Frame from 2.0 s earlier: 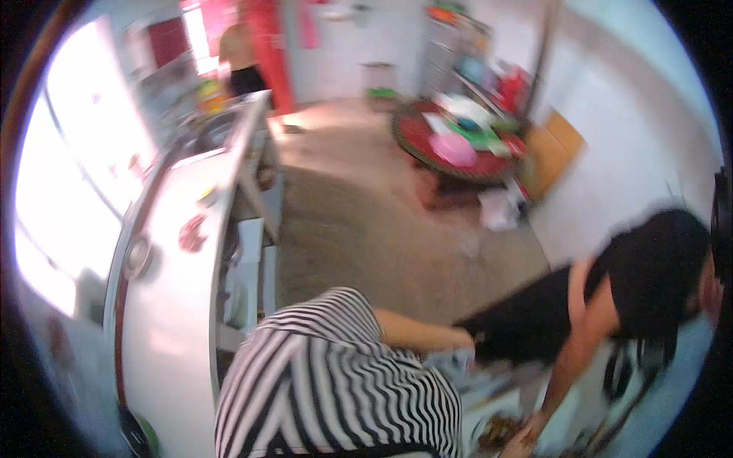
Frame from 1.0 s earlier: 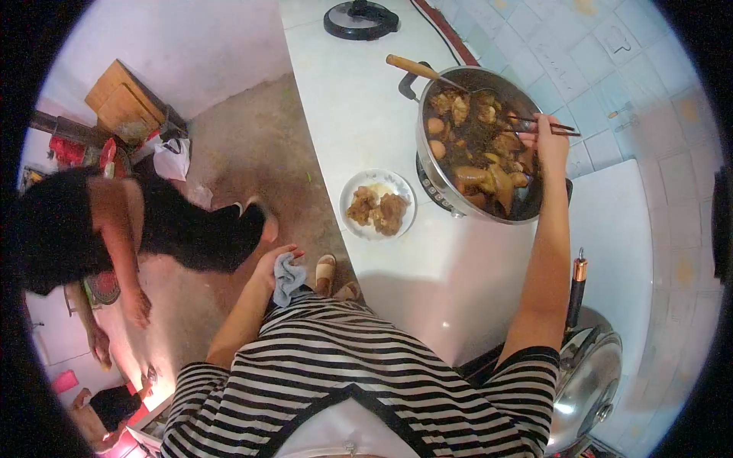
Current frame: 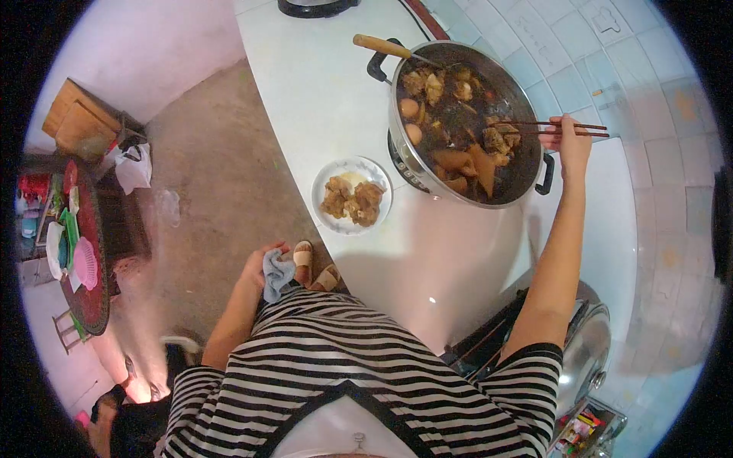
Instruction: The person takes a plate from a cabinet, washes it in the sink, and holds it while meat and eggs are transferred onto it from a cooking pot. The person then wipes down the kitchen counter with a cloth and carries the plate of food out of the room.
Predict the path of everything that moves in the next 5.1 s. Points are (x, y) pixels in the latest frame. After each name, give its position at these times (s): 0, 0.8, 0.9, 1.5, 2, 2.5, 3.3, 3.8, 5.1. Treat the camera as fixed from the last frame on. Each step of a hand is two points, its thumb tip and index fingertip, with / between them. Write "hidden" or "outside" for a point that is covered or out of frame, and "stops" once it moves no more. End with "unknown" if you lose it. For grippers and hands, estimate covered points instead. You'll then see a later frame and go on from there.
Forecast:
pair of brown chopsticks: (555, 128) (538, 128) (548, 139) (547, 136) (554, 154) (446, 79) (475, 92) (492, 103) (558, 130)
braised meat chunk: (433, 87) (433, 87) (433, 87) (433, 87) (433, 87) (434, 87) (435, 88) (451, 84) (518, 77)
left hand: (275, 245)/(283, 242) (275, 246)/(283, 243) (274, 246)/(282, 243) (272, 248)/(280, 246) (270, 253)/(277, 251) (274, 247)/(282, 246) (284, 236)/(294, 237) (278, 239)/(288, 238) (267, 254)/(275, 254)
right hand: (566, 115)/(552, 120) (537, 117)/(525, 122) (551, 126)/(536, 127) (568, 146)/(558, 137) (566, 147)/(552, 143) (434, 69)/(429, 70) (466, 82)/(459, 82) (510, 102)/(496, 99) (569, 135)/(559, 125)

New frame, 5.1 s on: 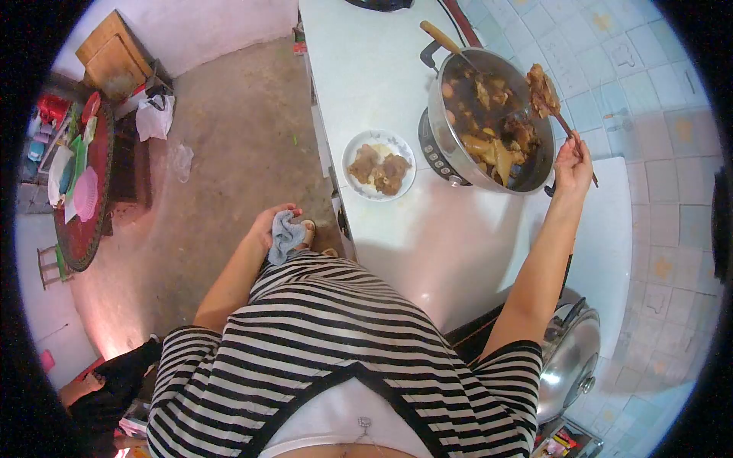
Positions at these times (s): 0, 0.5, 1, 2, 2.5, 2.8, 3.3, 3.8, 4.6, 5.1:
pair of brown chopsticks: (570, 137) (546, 152) (441, 153) (550, 170) (556, 158) (552, 173) (554, 162) (539, 168) (565, 165) (567, 156)
gray-blue cloth: (285, 236) (286, 235) (287, 233) (298, 227) (299, 223) (298, 225) (295, 226) (296, 226) (291, 229) (290, 233)
braised meat chunk: (542, 92) (513, 118) (392, 131) (387, 149) stops
large braised meat piece: hidden hidden hidden hidden hidden hidden (511, 146) (518, 143) (541, 132) (539, 121)
left hand: (286, 205)/(293, 207) (286, 205)/(295, 205) (287, 204)/(294, 205) (304, 200)/(312, 201) (307, 196)/(316, 197) (306, 200)/(314, 202) (301, 200)/(309, 201) (303, 200)/(312, 201) (293, 203)/(303, 204) (291, 206)/(298, 208)
right hand: (580, 143)/(572, 133) (560, 151)/(550, 144) (445, 135)/(432, 134) (544, 160)/(536, 165) (564, 144)/(552, 143) (545, 161)/(536, 168) (560, 150)/(548, 150) (545, 155)/(535, 158) (580, 177)/(572, 168) (583, 168)/(573, 158)

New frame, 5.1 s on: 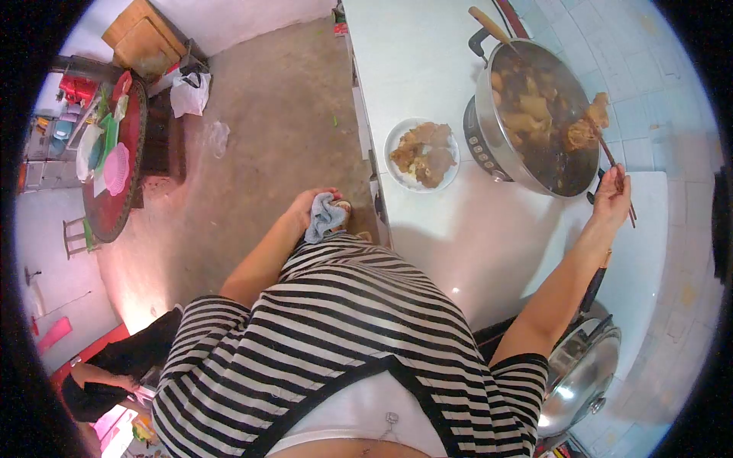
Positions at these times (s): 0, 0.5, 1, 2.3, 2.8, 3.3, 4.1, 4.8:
small white plate: (421, 156) (421, 156) (421, 156) (421, 156) (421, 156) (421, 156) (423, 145) (423, 106)
pair of brown chopsticks: (612, 164) (586, 168) (523, 167) (593, 188) (548, 108) (546, 115) (545, 108) (488, 87)
gray-blue cloth: (325, 216) (323, 218) (323, 218) (326, 217) (326, 215) (345, 202) (378, 184) (368, 155)
brown braised egg: (497, 98) (497, 98) (497, 98) (497, 98) (497, 98) (497, 98) (506, 78) (418, 75)
large braised meat piece: (586, 124) (553, 128) (477, 110) (420, 151) (420, 151) (420, 151) (424, 143) (430, 117)
left hand: (328, 190)/(335, 191) (326, 191)/(331, 192) (324, 191)/(330, 192) (331, 189)/(338, 195) (331, 187)/(338, 190) (356, 168)/(361, 170) (393, 152)/(388, 151) (381, 114)/(377, 108)
right hand: (626, 178)/(618, 167) (602, 168)/(590, 160) (553, 157)/(530, 149) (587, 164)/(570, 152) (549, 98)/(539, 100) (561, 111)/(548, 108) (567, 117)/(556, 111) (515, 75)/(497, 78)

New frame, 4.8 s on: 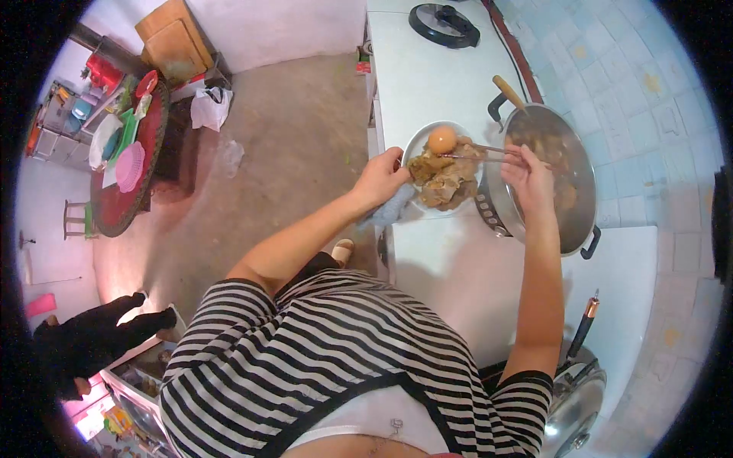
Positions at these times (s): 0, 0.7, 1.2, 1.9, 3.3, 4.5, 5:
small white plate: (442, 167) (439, 173) (445, 164) (450, 146) (424, 144) (278, 167) (303, 220)
pair of brown chopsticks: (502, 156) (571, 175) (550, 159) (558, 169) (514, 182) (424, 89) (390, 30)
gray-blue cloth: (389, 207) (391, 213) (398, 206) (411, 198) (398, 206) (321, 213) (367, 224)
brown braised egg: (442, 140) (423, 139) (428, 132) (425, 119) (390, 123) (245, 172) (266, 248)
brown braised egg: (510, 144) (510, 144) (510, 144) (509, 151) (446, 151) (295, 132) (281, 170)
large braised meat piece: (448, 179) (443, 169) (450, 159) (453, 139) (421, 138) (276, 161) (290, 210)
left hand: (406, 171)/(401, 165) (405, 178)/(405, 170) (411, 171)/(411, 162) (417, 160)/(416, 156) (396, 166)/(396, 162) (283, 195)/(279, 187) (315, 235)/(308, 231)
right hand: (527, 147)/(510, 148) (577, 162)/(567, 160) (564, 150)/(550, 150) (565, 160)/(553, 159) (544, 179)/(525, 168) (455, 77)/(434, 75) outside/(381, 8)

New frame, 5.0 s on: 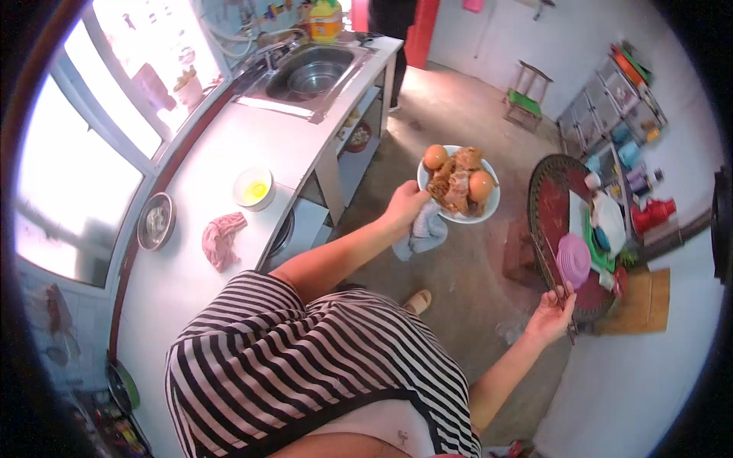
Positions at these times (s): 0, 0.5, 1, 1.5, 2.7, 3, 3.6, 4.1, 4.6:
small white plate: (458, 184) (447, 131) (411, 104) (405, 68) (402, 42) (419, 63) (419, 63) hidden hidden
pair of brown chopsticks: (553, 286) (524, 170) (478, 129) (448, 78) (430, 37) (425, 42) (356, 155) (330, 305) (317, 374)
gray-blue cloth: (423, 232) (414, 161) (395, 112) (398, 76) (401, 57) (399, 85) (477, 197) (425, 325) (396, 396)
brown braised egg: (435, 157) (403, 114) (385, 84) (385, 52) (380, 40) (394, 47) hidden hidden hidden
brown braised egg: (481, 185) (436, 116) (411, 86) (408, 53) (399, 33) (407, 38) hidden hidden hidden
large braised meat piece: (459, 181) (426, 120) (401, 90) (399, 55) (391, 37) (401, 42) hidden hidden hidden
left hand: (430, 193)/(431, 190) (407, 137)/(405, 133) (390, 98)/(390, 96) (393, 64)/(391, 62) (391, 50)/(392, 49) (388, 73)/(386, 70) (484, 199)/(481, 193) (449, 325)/(441, 318) (406, 394)/(396, 395)
right hand: (575, 297)/(570, 283) (544, 177)/(536, 170) (492, 137)/(487, 132) (464, 85)/(459, 81) (439, 33)/(433, 32) (435, 37)/(428, 37) (357, 134)/(354, 143) (321, 298)/(323, 304) (304, 371)/(309, 374)

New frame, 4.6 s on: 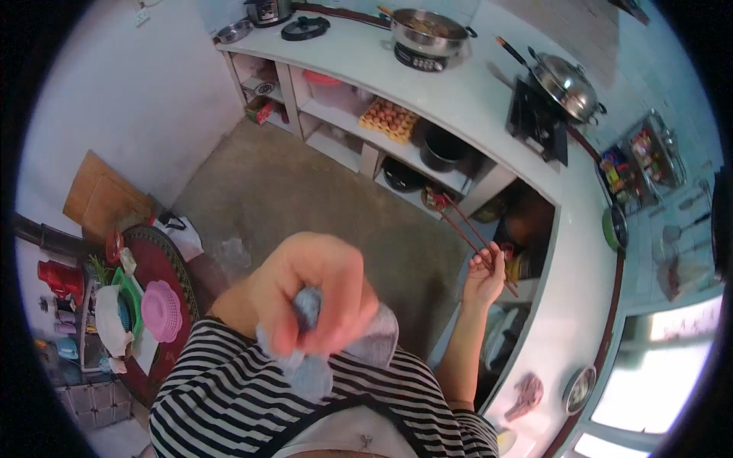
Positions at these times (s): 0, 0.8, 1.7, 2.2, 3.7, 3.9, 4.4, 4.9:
pair of brown chopsticks: (475, 240) (365, 40) (342, 14) (353, 7) (356, 5) (358, 5) (384, 2) (455, 71)
gray-blue cloth: (321, 347) (358, 76) (341, 21) (349, 13) (350, 10) (351, 11) (375, 8) (433, 73)
wooden-handled ladle: (389, 14) (389, 14) (413, 3) (438, 20) (444, 30) (442, 30) (432, 31) hidden
left hand: (266, 359)/(322, 359) (371, 47)/(384, 55) (340, 7)/(347, 11) (355, 2)/(359, 6) outside/(362, 3) outside/(364, 4) outside/(390, 4) (467, 62)/(463, 72)
right hand: (505, 255)/(494, 245) (371, 60)/(369, 44) outside (435, 13)/(440, 13) (439, 17)/(447, 24) (435, 19)/(442, 24) (427, 23)/(432, 26) (470, 42)/(485, 41)

